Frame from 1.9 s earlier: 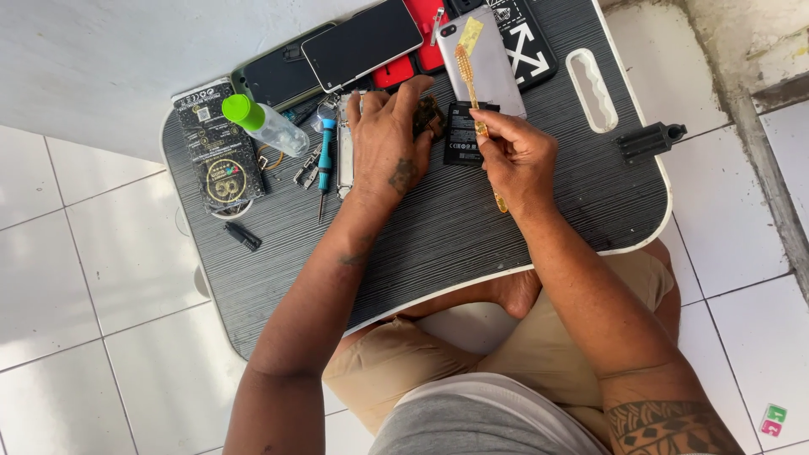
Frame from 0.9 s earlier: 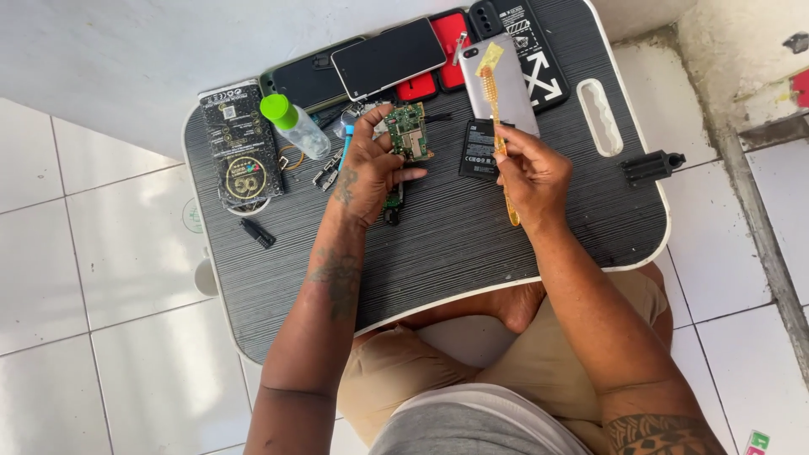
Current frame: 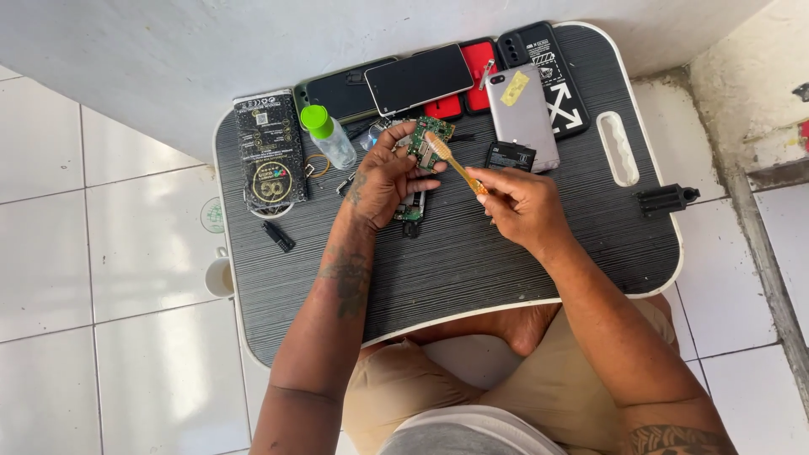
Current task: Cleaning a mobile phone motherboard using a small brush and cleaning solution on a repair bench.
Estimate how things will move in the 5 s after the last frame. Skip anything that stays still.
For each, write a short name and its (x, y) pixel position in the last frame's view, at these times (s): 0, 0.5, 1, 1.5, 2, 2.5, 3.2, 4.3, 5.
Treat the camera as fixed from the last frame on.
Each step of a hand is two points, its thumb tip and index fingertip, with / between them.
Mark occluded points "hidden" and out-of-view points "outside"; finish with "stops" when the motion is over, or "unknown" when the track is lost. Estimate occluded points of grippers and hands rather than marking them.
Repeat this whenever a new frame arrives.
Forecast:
yellow toothbrush: (473, 183) (465, 177) (457, 177) (466, 165) (466, 159) (470, 156) (463, 169) stops
left hand: (415, 161)/(418, 126) (411, 161)/(415, 126) (410, 158)/(412, 123) (411, 159)/(415, 123) (412, 156)/(419, 123) (406, 146)/(419, 121) (397, 138)/(415, 114) (389, 131)/(415, 114) (386, 132)/(410, 112)
right hand: (485, 194)/(471, 167) (478, 185)/(460, 163) (473, 182)/(453, 163) (481, 175)/(463, 156) (483, 171)/(466, 151) (481, 167)/(465, 146) (477, 175)/(461, 155) (475, 176)/(458, 157) (478, 179)/(459, 162)

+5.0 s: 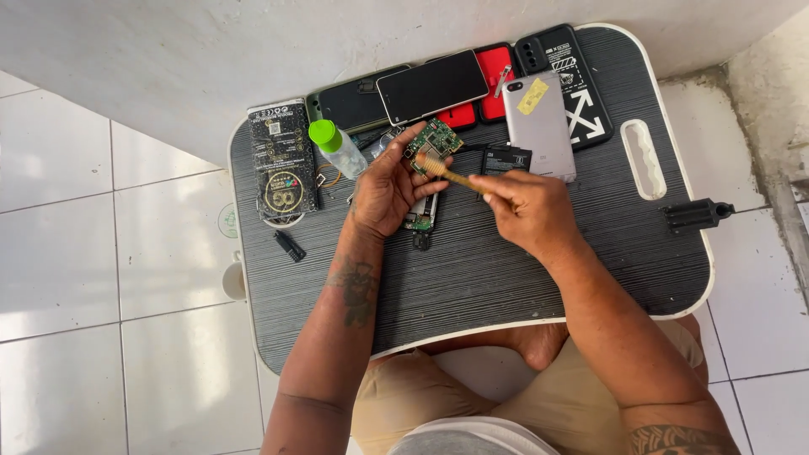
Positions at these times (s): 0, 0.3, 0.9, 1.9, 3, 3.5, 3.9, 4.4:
yellow toothbrush: (473, 186) (473, 180) (463, 167) (473, 160) (477, 156) (478, 154) (474, 163) (473, 159)
left hand: (395, 144)/(421, 123) (396, 143)/(419, 121) (390, 137)/(422, 114) stops
right hand: (489, 193)/(469, 176) (491, 191)/(473, 174) (475, 175)/(458, 158) (488, 165)/(470, 151) stops

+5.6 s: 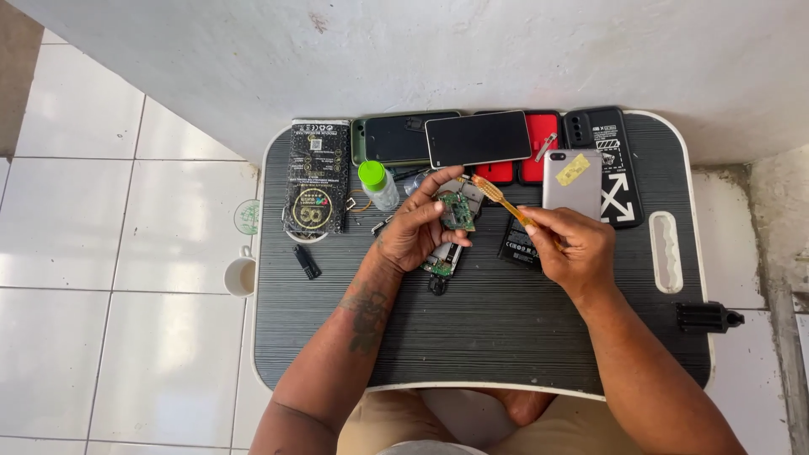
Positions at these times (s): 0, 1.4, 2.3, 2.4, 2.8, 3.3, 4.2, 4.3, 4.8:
yellow toothbrush: (518, 215) (480, 232) (486, 228) (482, 236) (489, 219) (489, 225) (480, 227) (493, 217) (483, 222)
clear bottle with green cap: (378, 186) (349, 198) (313, 249) stops
left hand: (444, 205)/(462, 166) (382, 183)/(458, 158) (394, 182)/(472, 168) (392, 182)/(472, 167) (391, 181)/(469, 164) (389, 180)/(466, 162) (381, 177)/(452, 152) stops
right hand: (526, 221)/(518, 207) (493, 241)/(481, 228) (503, 240)/(488, 224) (503, 241)/(486, 224) (509, 231)/(494, 215) (507, 231)/(491, 214) (498, 234)/(485, 221) stops

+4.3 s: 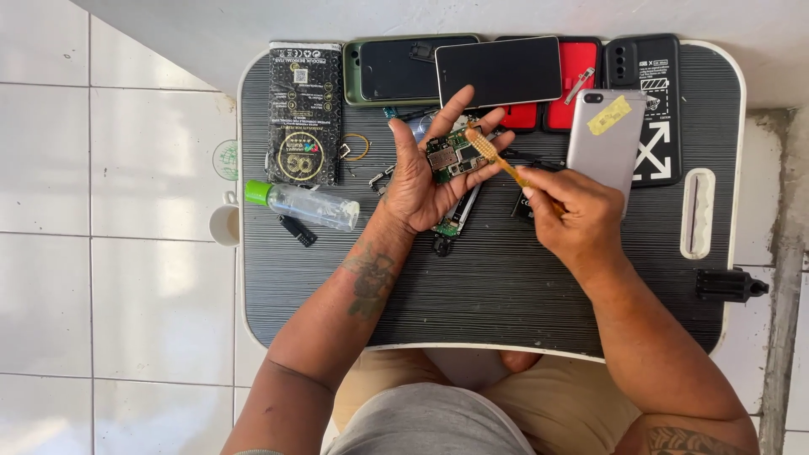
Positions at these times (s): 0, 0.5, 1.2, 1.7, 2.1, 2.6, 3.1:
yellow toothbrush: (513, 174) (501, 179) (503, 180) (508, 176) (498, 190) (506, 179) (505, 185)

